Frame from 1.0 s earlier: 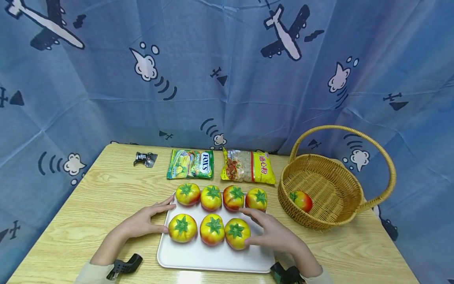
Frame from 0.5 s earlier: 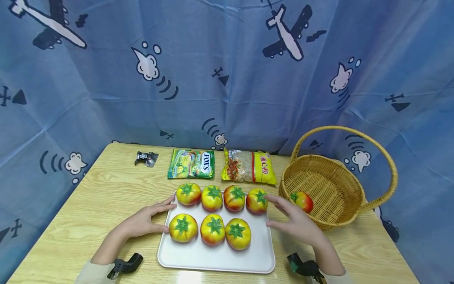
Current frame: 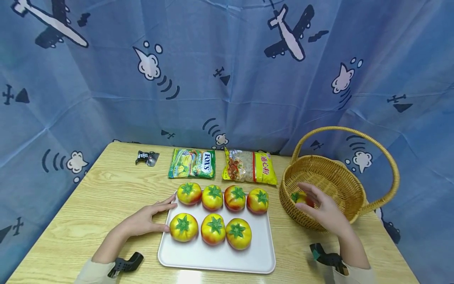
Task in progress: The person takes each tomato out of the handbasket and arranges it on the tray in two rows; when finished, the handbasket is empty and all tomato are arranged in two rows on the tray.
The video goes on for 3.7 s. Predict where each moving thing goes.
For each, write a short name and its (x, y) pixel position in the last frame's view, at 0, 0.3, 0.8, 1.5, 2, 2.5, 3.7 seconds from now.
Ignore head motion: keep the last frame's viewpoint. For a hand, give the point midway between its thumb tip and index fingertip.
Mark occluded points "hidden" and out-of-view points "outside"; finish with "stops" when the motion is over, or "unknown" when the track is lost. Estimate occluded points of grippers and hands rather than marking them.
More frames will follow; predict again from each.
red and yellow tomato: (302, 202) (302, 202) (303, 202) (303, 201) (305, 193) (299, 192) (264, 230)
right hand: (303, 192) (309, 191) (306, 197) (308, 195) (314, 189) (308, 190) (273, 225)

